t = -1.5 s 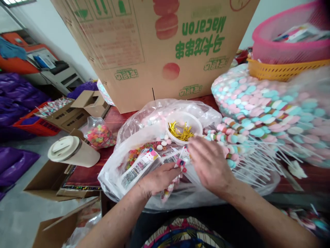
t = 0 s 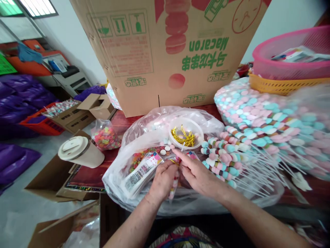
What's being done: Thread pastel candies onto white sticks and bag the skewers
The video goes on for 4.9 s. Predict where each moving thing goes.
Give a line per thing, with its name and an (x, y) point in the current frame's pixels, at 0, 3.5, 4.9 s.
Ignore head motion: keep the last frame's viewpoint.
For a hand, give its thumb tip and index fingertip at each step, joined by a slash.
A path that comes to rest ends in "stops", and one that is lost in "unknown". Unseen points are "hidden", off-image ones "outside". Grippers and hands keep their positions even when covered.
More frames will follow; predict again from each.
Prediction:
clear printed candy wrapper: hidden (187, 165) (193, 162)
left hand: (177, 167)/(176, 174) (185, 158)/(183, 161) (185, 167)/(191, 165)
right hand: (182, 168)/(170, 151) (243, 188)/(240, 192) unknown

